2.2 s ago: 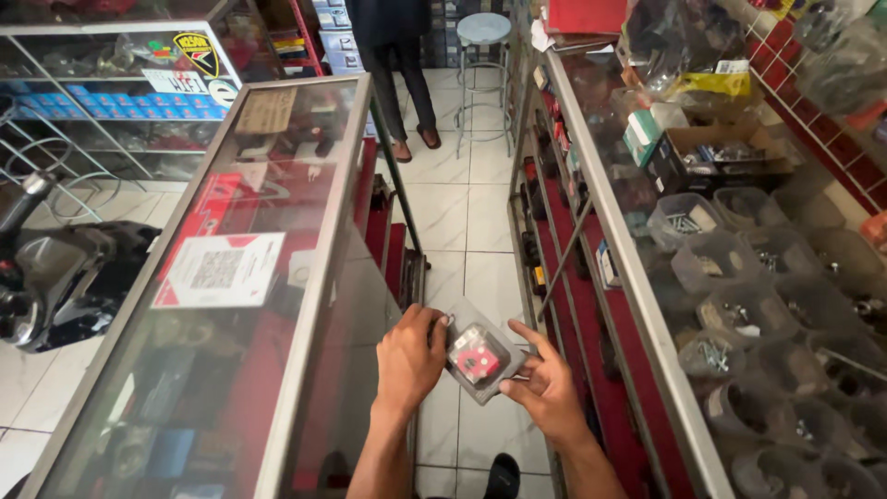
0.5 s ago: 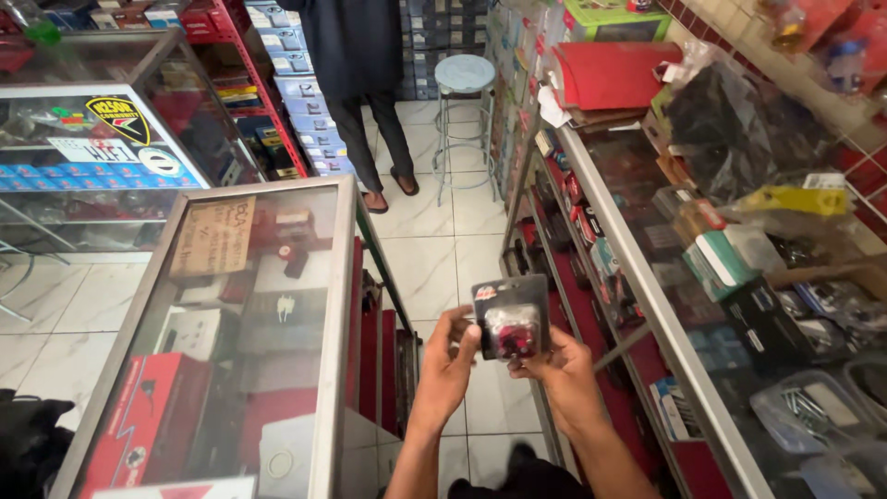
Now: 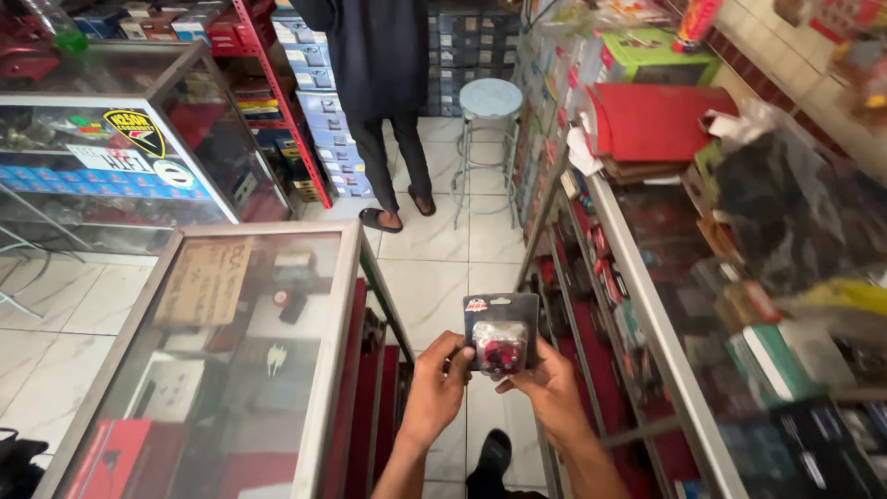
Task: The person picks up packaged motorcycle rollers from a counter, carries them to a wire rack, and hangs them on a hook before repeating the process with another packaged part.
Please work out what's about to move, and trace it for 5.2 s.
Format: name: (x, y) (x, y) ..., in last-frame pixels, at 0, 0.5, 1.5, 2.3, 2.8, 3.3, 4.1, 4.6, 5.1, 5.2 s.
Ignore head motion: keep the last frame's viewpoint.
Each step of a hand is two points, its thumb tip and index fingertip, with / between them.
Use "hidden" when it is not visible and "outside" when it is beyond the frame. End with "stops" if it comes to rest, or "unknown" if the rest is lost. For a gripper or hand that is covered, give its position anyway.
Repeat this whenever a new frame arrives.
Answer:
black blister pack with red motorcycle part: (500, 337) (529, 240) (542, 136) (564, 77) (632, 20) outside outside outside outside outside
left hand: (473, 349)/(475, 353) (505, 241)/(507, 243) (518, 136)/(525, 136) (543, 76)/(552, 70) (604, 11)/(618, 10) outside unknown
right hand: (507, 369)/(506, 335) (554, 246)/(544, 234) (561, 147)/(554, 150) (581, 85)/(580, 85) (644, 40)/(648, 37) outside unknown

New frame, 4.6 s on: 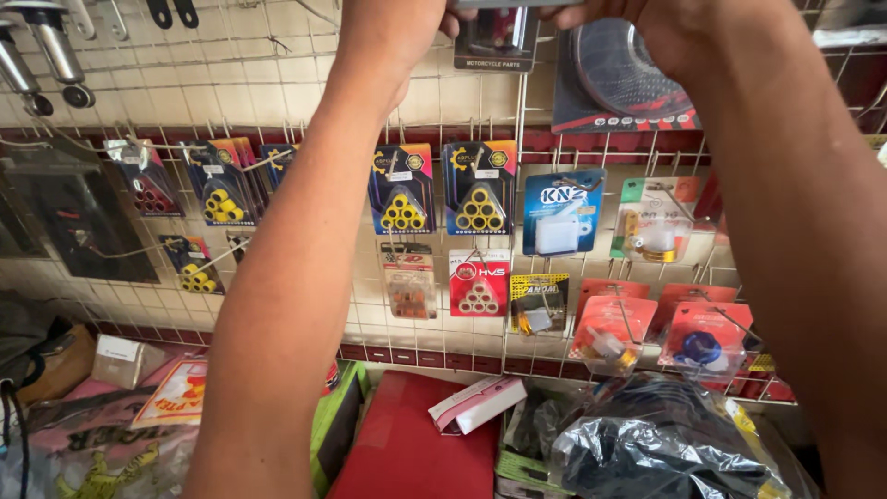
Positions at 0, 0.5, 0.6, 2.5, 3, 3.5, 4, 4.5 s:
black blister pack with red motorcycle part: (516, 3) (517, 26) (518, 32) hidden hidden hidden hidden hidden
left hand: outside outside/(477, 15) outside/(479, 22) unknown

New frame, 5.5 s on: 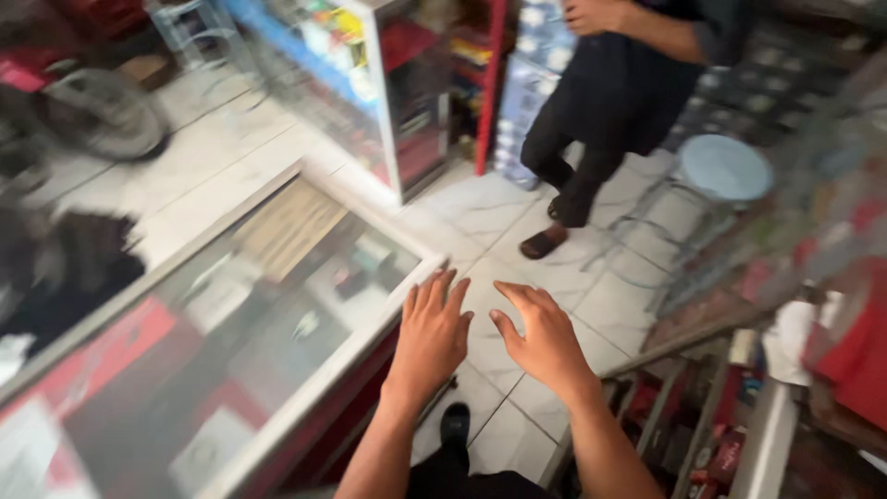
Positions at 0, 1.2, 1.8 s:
left hand: (467, 315)/(464, 278) outside outside
right hand: (494, 313)/(497, 283) outside outside

